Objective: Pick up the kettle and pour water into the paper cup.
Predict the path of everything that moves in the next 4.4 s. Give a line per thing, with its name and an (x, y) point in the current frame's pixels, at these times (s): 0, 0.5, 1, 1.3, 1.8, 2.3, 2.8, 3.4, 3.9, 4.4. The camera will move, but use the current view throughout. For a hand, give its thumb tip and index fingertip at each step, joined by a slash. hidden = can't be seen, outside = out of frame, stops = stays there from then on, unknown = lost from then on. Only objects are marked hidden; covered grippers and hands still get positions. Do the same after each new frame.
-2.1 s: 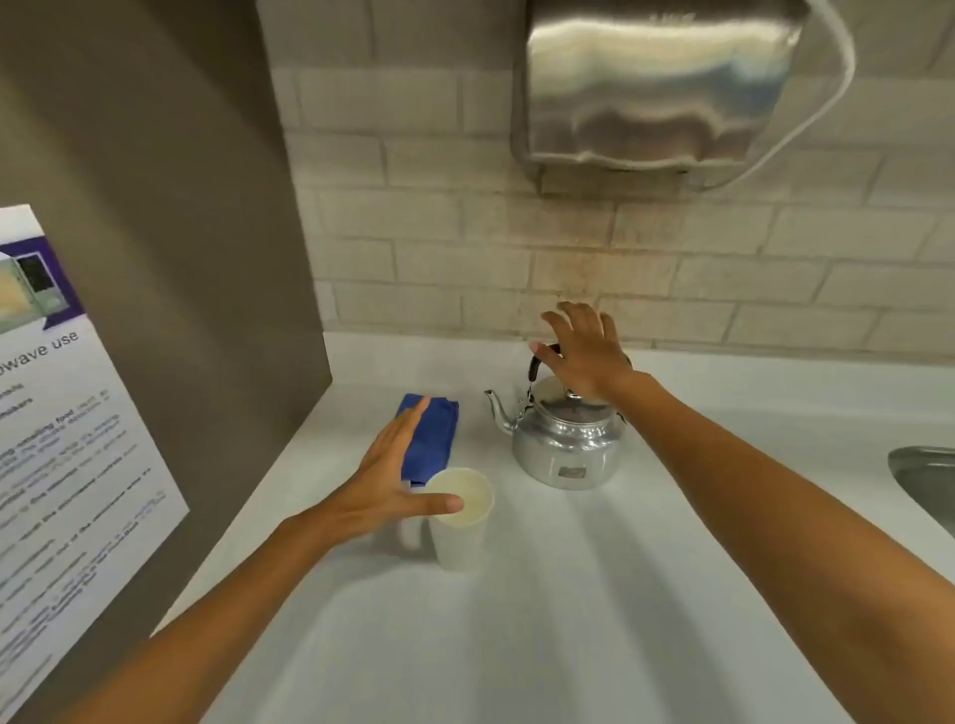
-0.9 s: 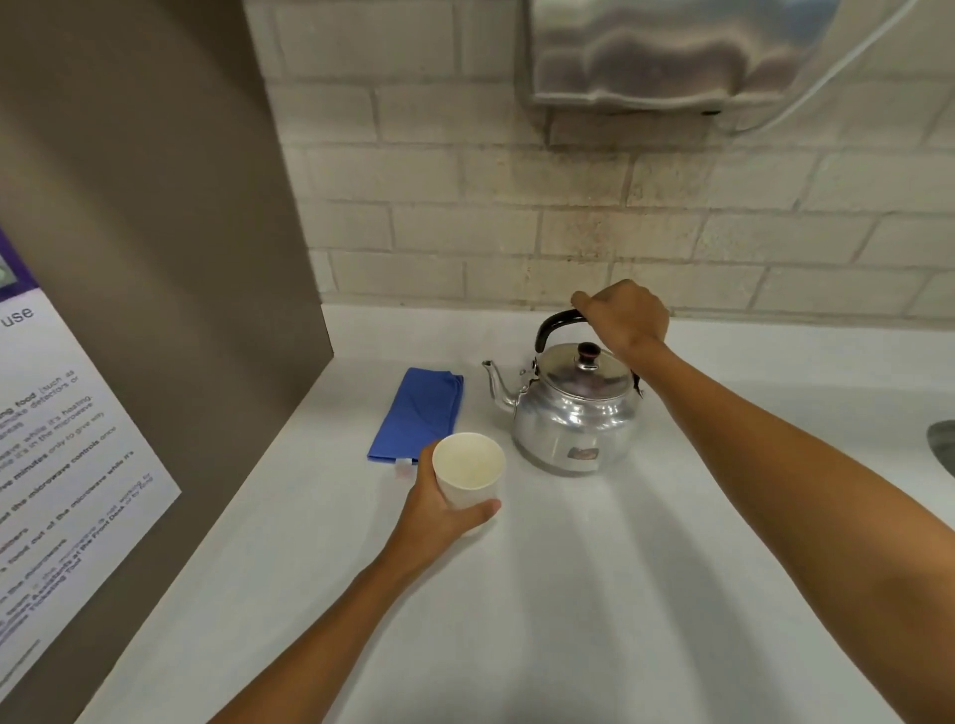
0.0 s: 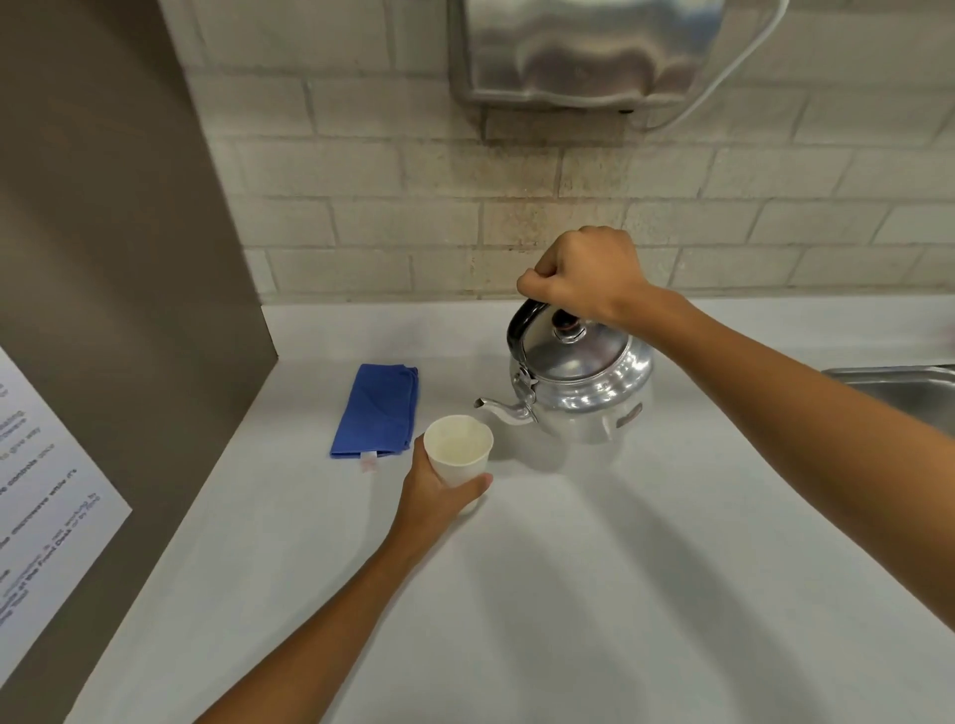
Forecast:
silver kettle with black handle: (582, 381) (567, 376) (562, 373) (561, 369) (560, 364) (569, 358) (568, 354) (574, 347) (572, 349) (569, 383)
right hand: (532, 272)/(575, 291) (505, 274)/(549, 288) (496, 286)/(535, 296) (493, 284)/(530, 289) (485, 287)/(521, 290) (487, 283)/(525, 286) (481, 280)/(521, 283) (483, 273)/(521, 273) (481, 275)/(517, 274) (510, 286)/(552, 295)

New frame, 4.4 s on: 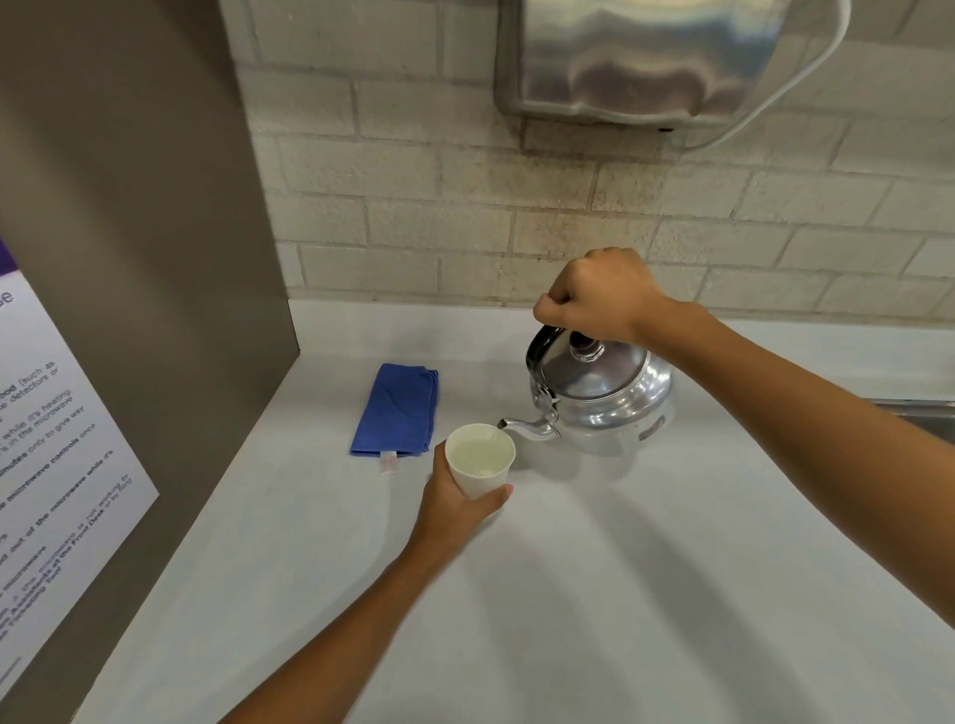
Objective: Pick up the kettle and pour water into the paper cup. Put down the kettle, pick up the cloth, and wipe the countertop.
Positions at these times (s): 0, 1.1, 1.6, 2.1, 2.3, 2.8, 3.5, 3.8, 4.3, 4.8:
silver kettle with black handle: (604, 397) (551, 400) stops
folded blue cloth: (397, 409) (397, 409) (397, 409) (402, 407) (397, 410) (411, 417) (397, 467) (409, 453) (373, 506) (380, 565)
left hand: (510, 489)/(468, 438) (513, 493)/(472, 443) (447, 514)/(431, 443) (390, 416)/(393, 388) (415, 396)/(410, 372) (437, 411)/(426, 382) (422, 462)/(430, 436) (433, 453)/(437, 420) (399, 501)/(398, 460) (413, 552)/(401, 502)
right hand: (548, 297)/(592, 309) (551, 300)/(572, 321) (549, 291)/(555, 307) (532, 474)/(530, 449) (514, 484)/(520, 458) (516, 481)/(528, 447) (512, 483)/(524, 450) (516, 483)/(529, 450) stops

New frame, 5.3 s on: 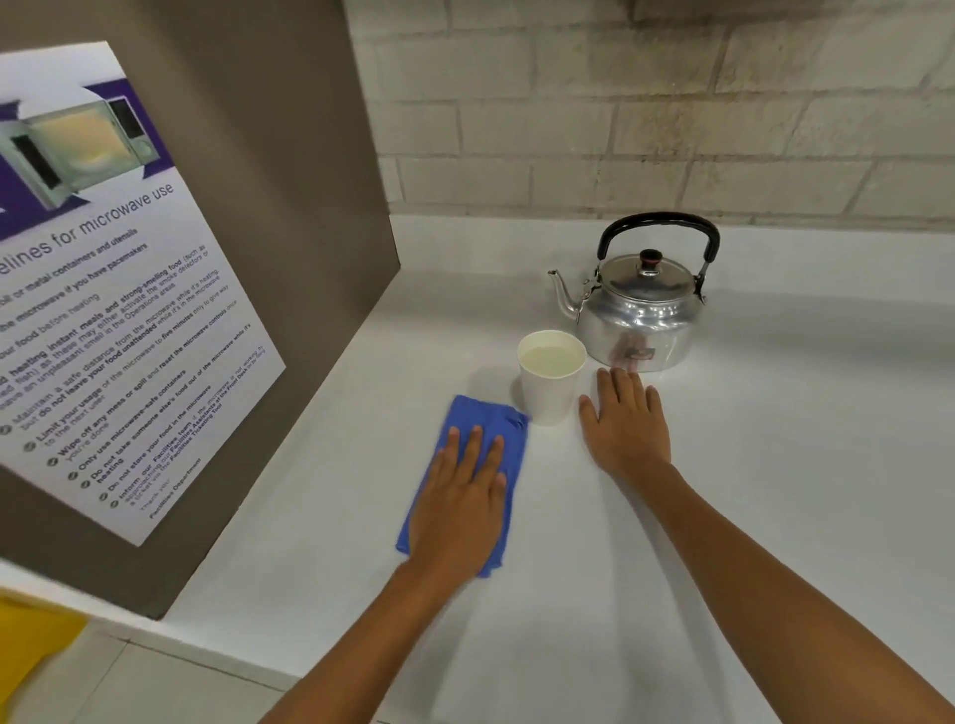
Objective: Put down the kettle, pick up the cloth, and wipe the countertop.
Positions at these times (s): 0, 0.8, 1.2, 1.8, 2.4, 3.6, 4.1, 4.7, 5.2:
folded blue cloth: (467, 484) (528, 521) (527, 518) (589, 547) (691, 473) (627, 490) (581, 533) (462, 474) (453, 470)
left hand: (497, 473)/(491, 428) (554, 496)/(542, 446) (460, 442)/(454, 402) (461, 445)/(457, 403) (466, 444)/(461, 402) (463, 445)/(459, 403) (465, 444)/(460, 402) (435, 420)/(431, 388) (494, 460)/(456, 409)
right hand: (587, 399)/(606, 370) (605, 399)/(620, 378) (468, 484)/(510, 436) (541, 526)/(551, 469) (659, 465)/(655, 418) (590, 480)/(583, 433) (534, 517)/(550, 466) (411, 472)/(421, 412) (580, 454)/(578, 417)

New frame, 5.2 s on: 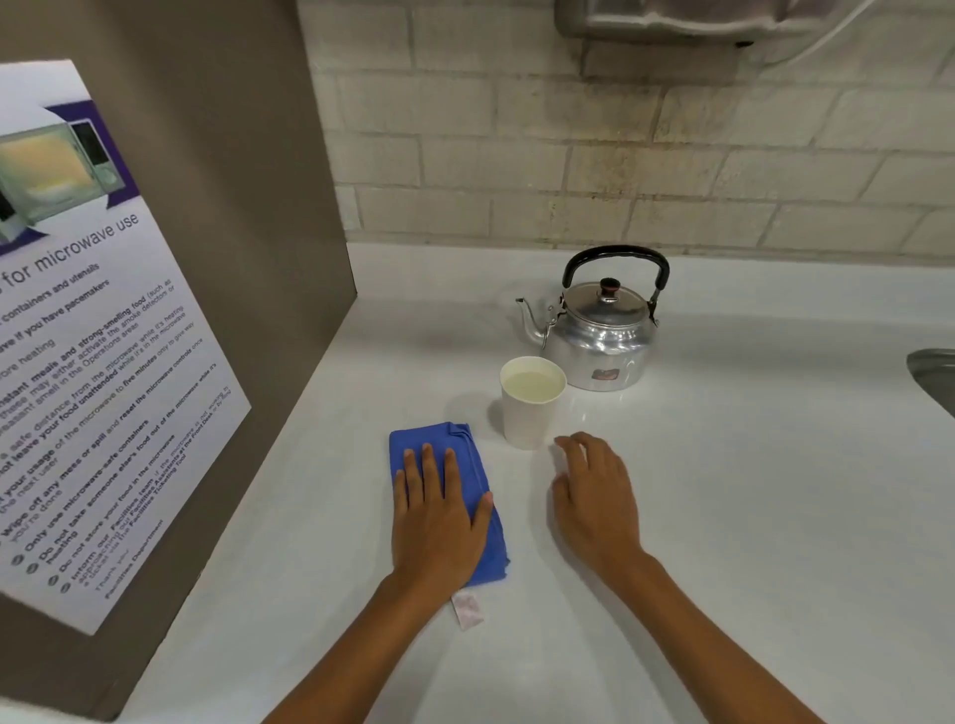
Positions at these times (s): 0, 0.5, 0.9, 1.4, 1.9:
folded blue cloth: (446, 502) (435, 461) (440, 406) (447, 359) (456, 353)
left hand: (485, 487)/(441, 438) (462, 447)/(442, 406) (464, 397)/(449, 364) (466, 353)/(456, 327) (475, 335)/(454, 309)
right hand: (567, 473)/(560, 437) (575, 456)/(594, 418) (574, 456)/(598, 416) stops

